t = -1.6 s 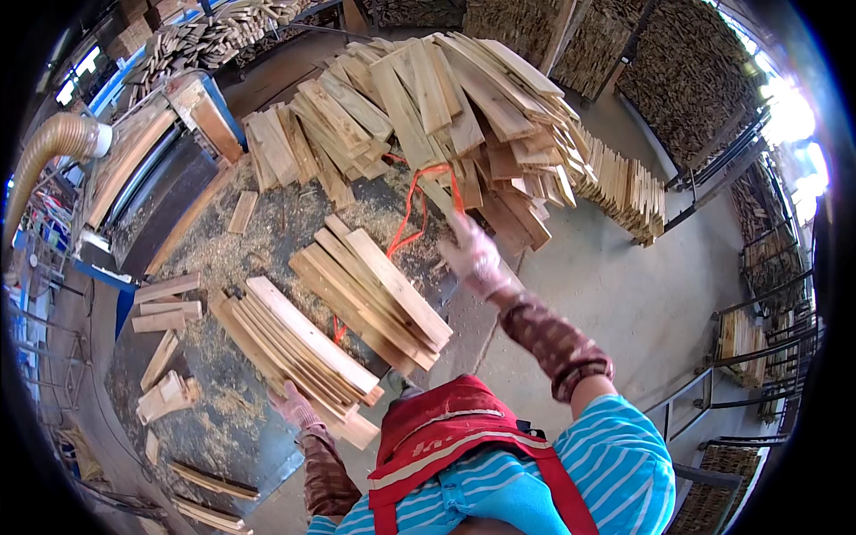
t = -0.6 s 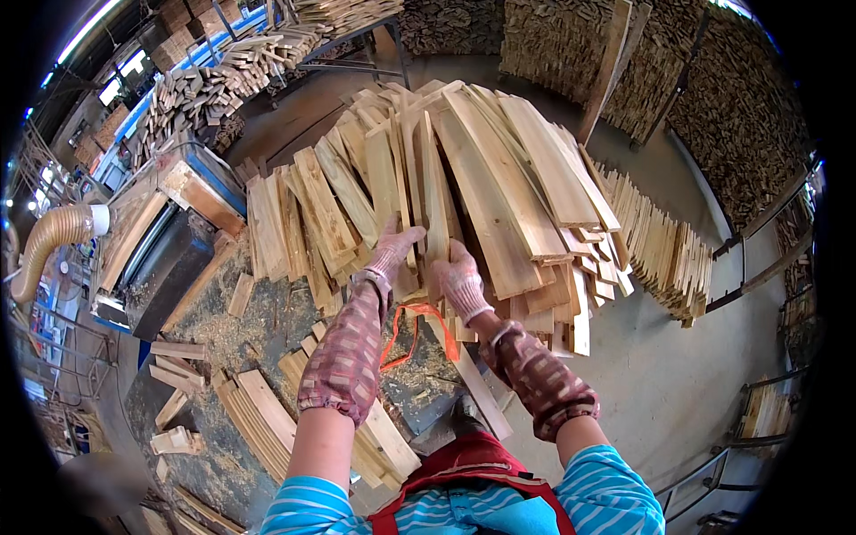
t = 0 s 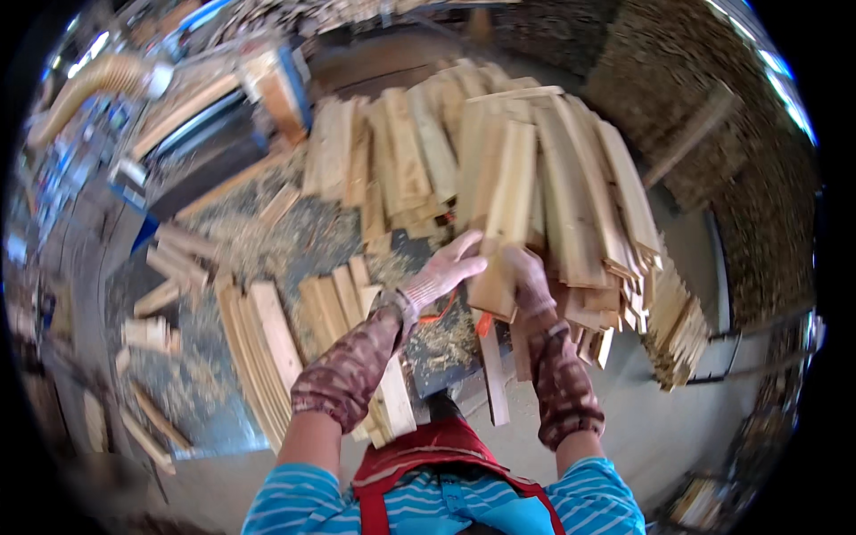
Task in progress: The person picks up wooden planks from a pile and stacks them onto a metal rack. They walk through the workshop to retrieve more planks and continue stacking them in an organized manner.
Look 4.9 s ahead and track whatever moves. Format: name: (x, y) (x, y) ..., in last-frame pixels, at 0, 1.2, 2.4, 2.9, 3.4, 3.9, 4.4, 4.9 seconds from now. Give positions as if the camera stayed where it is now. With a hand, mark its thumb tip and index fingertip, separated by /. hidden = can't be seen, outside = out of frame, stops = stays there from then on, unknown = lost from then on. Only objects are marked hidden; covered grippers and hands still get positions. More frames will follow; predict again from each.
bunch of long pale planks: (506, 214) (287, 365) (276, 367) stops
bundle of short wooden planks: hidden (181, 424) (181, 424) (181, 424) (196, 409) (193, 394) (206, 389) (196, 393)
left hand: (474, 256)/(474, 237) (293, 396)/(278, 386) (270, 409)/(258, 404) (253, 410)/(229, 404) (224, 424)/(216, 420) (222, 419)/(207, 414) (234, 424)/(210, 421) (226, 390)/(191, 375)
right hand: (494, 262)/(489, 255) (328, 374)/(330, 367) (304, 394)/(317, 384) (314, 410)/(327, 398) (345, 407)/(355, 397) (353, 404)/(361, 397) (369, 389)/(382, 378) (470, 245)/(498, 214)

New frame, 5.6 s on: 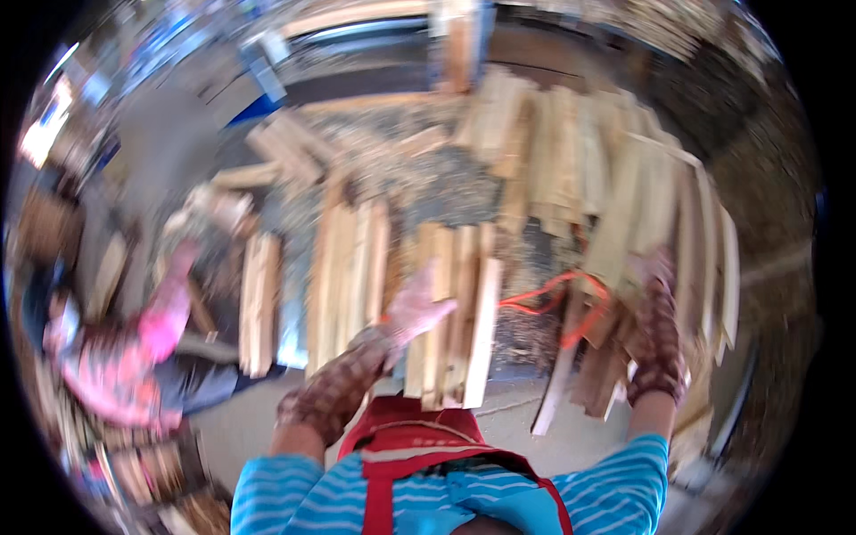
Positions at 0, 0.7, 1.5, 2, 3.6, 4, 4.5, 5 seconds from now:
single long pale plank: hidden hidden (367, 263) (287, 262) hidden hidden hidden hidden
bunch of long tan planks: hidden hidden hidden hidden (542, 190) (434, 221) (287, 264) (325, 286)
bunch of wide pale planks: hidden hidden hidden hidden (581, 226) (456, 241) (396, 293) (401, 289)
left hand: (442, 304)/(422, 262) (404, 330)/(393, 302) (362, 324)/(346, 284) (289, 326)/(291, 316) (505, 267)/(516, 257) (419, 325)/(422, 294) (291, 362)/(289, 331) (315, 332)/(312, 320)
right hand: (627, 253)/(648, 246) (665, 261)/(662, 267) (394, 383)/(396, 352) (517, 285)/(545, 267) (581, 253)/(566, 245) (434, 271)/(469, 252) (397, 316)/(400, 304) (397, 320)/(405, 307)

